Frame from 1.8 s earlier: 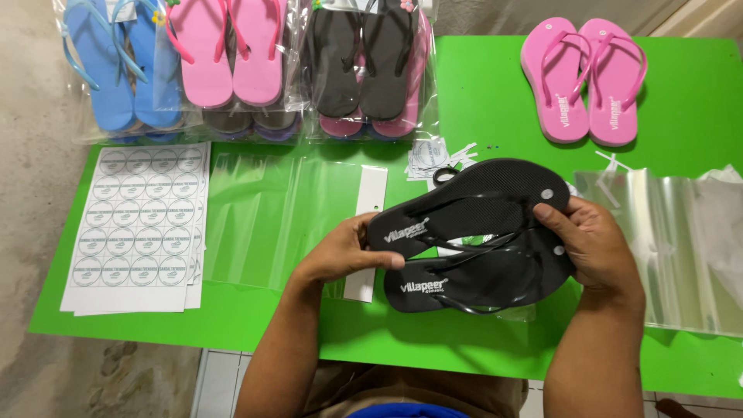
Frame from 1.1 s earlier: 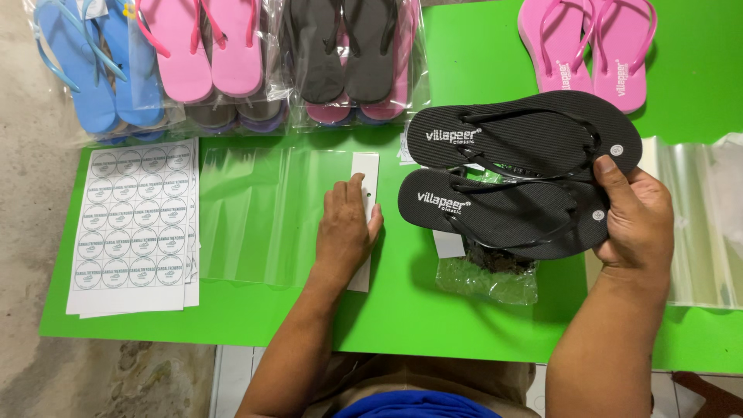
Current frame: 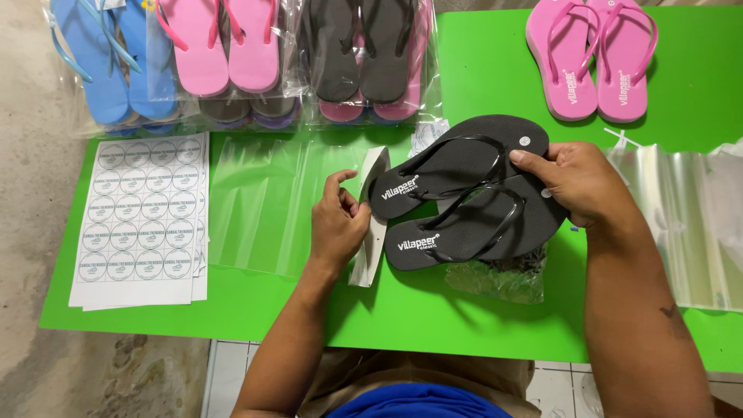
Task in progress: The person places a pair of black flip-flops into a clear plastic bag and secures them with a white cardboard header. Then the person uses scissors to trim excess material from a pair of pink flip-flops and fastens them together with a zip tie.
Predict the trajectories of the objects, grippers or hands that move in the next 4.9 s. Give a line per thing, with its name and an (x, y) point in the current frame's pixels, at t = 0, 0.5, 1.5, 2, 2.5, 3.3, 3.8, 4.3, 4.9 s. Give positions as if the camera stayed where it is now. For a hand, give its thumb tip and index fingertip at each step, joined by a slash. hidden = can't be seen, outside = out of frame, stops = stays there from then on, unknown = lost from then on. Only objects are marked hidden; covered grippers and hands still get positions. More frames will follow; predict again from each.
pair of black flip-flops: (470, 195) (463, 190) (405, 246) (388, 249) (370, 236) (364, 245) (363, 249) (357, 255) (375, 262)
clear plastic bag with white header: (296, 209) (296, 223) (330, 221) (321, 220) (334, 207) (332, 214) (335, 210) (333, 212) (349, 218)
left hand: (365, 203)/(354, 172) (372, 206)/(365, 173) (416, 230)/(413, 191) (400, 242)/(397, 213) (390, 230)/(386, 229) (396, 239)/(391, 231) (343, 279)/(332, 251) (314, 294)/(299, 275) (309, 304)/(301, 289)
right hand: (519, 160)/(523, 176) (513, 150)/(509, 165) (472, 239)/(452, 240) (470, 256)/(446, 259) (425, 271)/(416, 277) (413, 269)/(408, 265) (428, 254)/(407, 268) (407, 310)/(410, 324) (394, 341)/(396, 319)

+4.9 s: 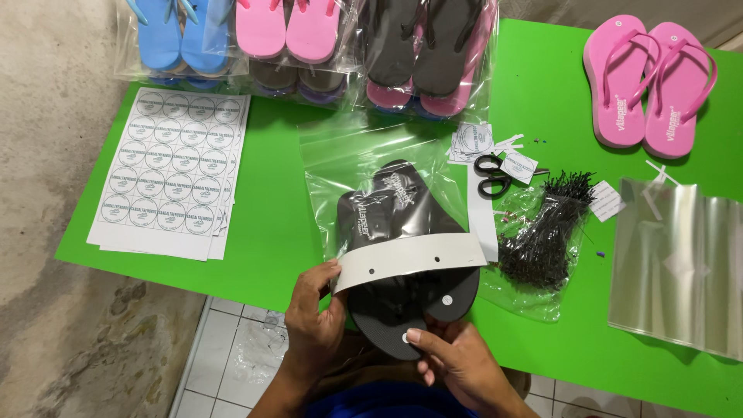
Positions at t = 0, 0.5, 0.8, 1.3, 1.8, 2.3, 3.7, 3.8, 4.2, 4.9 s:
pair of black flip-flops: (404, 255) (393, 241) (399, 232) (391, 225) (388, 222) (387, 211) (370, 228) (372, 227) (379, 222) (394, 222)
clear plastic bag with white header: (388, 207) (367, 201) (371, 200) (368, 195) (369, 195) (367, 190) (369, 223) (372, 220) (377, 230) (399, 238)
left hand: (337, 286)/(334, 269) (336, 285)/(330, 271) (348, 293)/(347, 277) (386, 269)/(389, 244) (373, 281)/(385, 254) (418, 233)/(425, 208) (354, 316)/(349, 297) (355, 318)/(352, 299) (375, 321)/(374, 312) (395, 338)/(392, 335)
right hand: (414, 335)/(416, 314) (422, 302)/(419, 300) (422, 297)/(422, 287) (411, 298)/(412, 286) (419, 292)/(420, 288) (444, 259)/(442, 257) (413, 311)/(414, 313) (412, 309)/(409, 313) (414, 302)/(402, 308) (424, 290)/(447, 267)

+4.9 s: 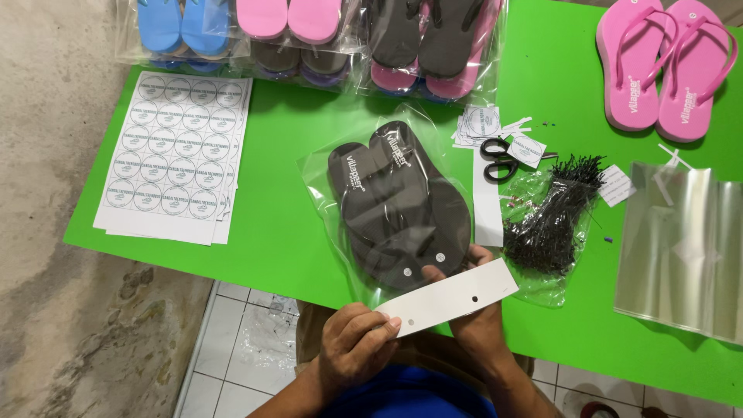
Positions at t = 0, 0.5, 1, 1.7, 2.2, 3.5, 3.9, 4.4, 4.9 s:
pair of black flip-flops: (398, 209) (399, 212) (384, 220) (376, 214) (371, 212) (364, 216) stops
clear plastic bag with white header: (404, 225) (404, 229) (393, 231) (381, 225) stops
small square paper label: (526, 150) (526, 150) (526, 150) (526, 150) (526, 150) (525, 155) (531, 160) (496, 305) (427, 267)
left hand: (399, 326)/(396, 322) (408, 341)/(406, 331) (354, 238)/(344, 229) (360, 115)/(350, 119) (356, 111)/(347, 116) (341, 123)/(333, 112) stops
right hand: (429, 278)/(452, 255) (432, 270)/(480, 229) (428, 266)/(454, 236) (401, 291)/(439, 236) (398, 294)/(410, 244) (521, 169)/(543, 139) (541, 154)/(541, 160) (517, 311)/(511, 316) (457, 284)/(451, 297)

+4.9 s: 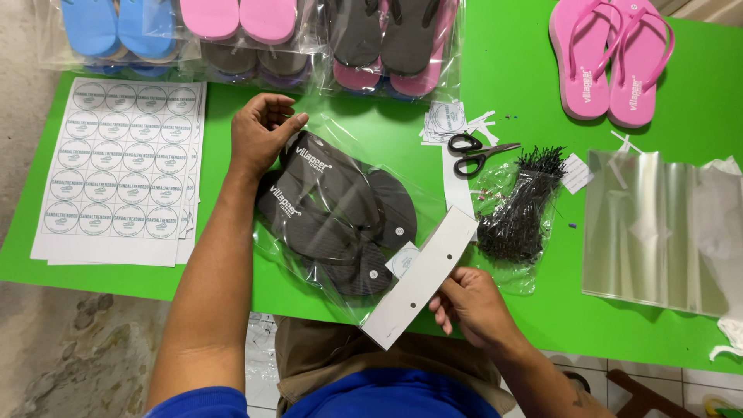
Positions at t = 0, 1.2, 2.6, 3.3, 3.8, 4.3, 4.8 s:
pair of black flip-flops: (334, 215) (332, 208) (322, 220) (318, 241) (320, 234) stops
clear plastic bag with white header: (354, 225) (349, 215) (341, 232) (335, 250) (335, 243) (332, 241) (331, 236)
small square paper label: (404, 261) (375, 239) (379, 237) (374, 258) (375, 252) (373, 249) (368, 242)
left hand: (305, 117)/(293, 103) (302, 111)/(296, 107) (222, 236)/(212, 253) (203, 269)/(198, 277) (255, 153)/(242, 155) (257, 133)/(257, 141) (255, 130)/(249, 137)
right hand: (434, 275)/(429, 289) (388, 237)/(396, 246) (426, 321)/(424, 339) (419, 337)/(438, 360) (451, 190)/(449, 194) (448, 191)/(446, 204) (434, 206)/(435, 229)

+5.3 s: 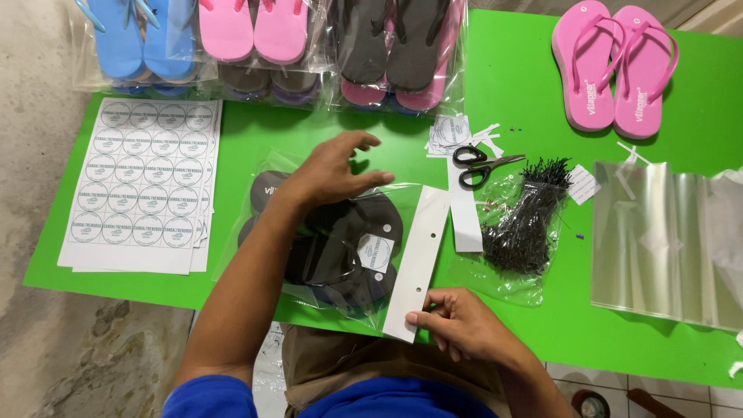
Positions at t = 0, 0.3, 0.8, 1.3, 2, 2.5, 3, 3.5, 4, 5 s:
pair of black flip-flops: (323, 242) (326, 242) (332, 257) (341, 262) (343, 258) (340, 260) (326, 271) (310, 277) (299, 275) outside
clear plastic bag with white header: (334, 246) (335, 244) (336, 247) (343, 250) (342, 247) (338, 248) (325, 258) (313, 267) (305, 261) outside
small square paper label: (375, 253) (375, 245) (343, 195) (345, 199) (340, 197) (335, 197) (326, 207) (322, 217) (306, 210) outside
left hand: (385, 181)/(372, 145) (388, 185)/(375, 180) (280, 176)/(272, 179) (301, 180)/(306, 182) (291, 178)/(294, 173) (256, 193)/(234, 173) (250, 363)/(253, 346) (283, 340)/(300, 339) (281, 331)/(278, 321) outside/(241, 15)
right hand: (411, 316)/(421, 331) (423, 292)/(422, 299) (433, 272)/(424, 263) (405, 256)/(401, 257) (392, 183)/(385, 190) (399, 195)/(397, 194) (388, 209)/(389, 215) (382, 231)/(385, 233) (400, 204)/(391, 208) (408, 200)/(390, 206)

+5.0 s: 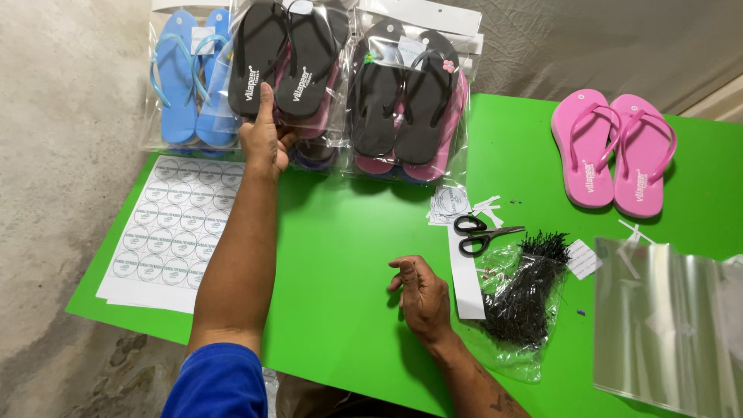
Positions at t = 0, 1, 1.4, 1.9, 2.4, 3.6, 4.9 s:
pair of black flip-flops: (287, 60) (288, 74) (288, 74) (288, 74) (288, 74) (288, 74) (290, 145)
clear plastic bag with white header: (290, 56) (290, 74) (290, 74) (290, 74) (290, 74) (290, 74) (297, 134)
small square paper label: (301, 7) hidden hidden hidden hidden hidden (296, 97)
left hand: (265, 84)/(280, 100) (313, 183)/(316, 202) (321, 182)/(320, 202) (330, 184)/(324, 199) (332, 186)/(326, 200) (339, 183)/(332, 197) (257, 179)/(255, 170)
right hand: (405, 263)/(392, 266) (400, 267)/(386, 275) (393, 269)/(383, 279) (391, 270)/(381, 280) (393, 270)/(384, 282) (401, 271)/(399, 279) (569, 232)/(569, 234)

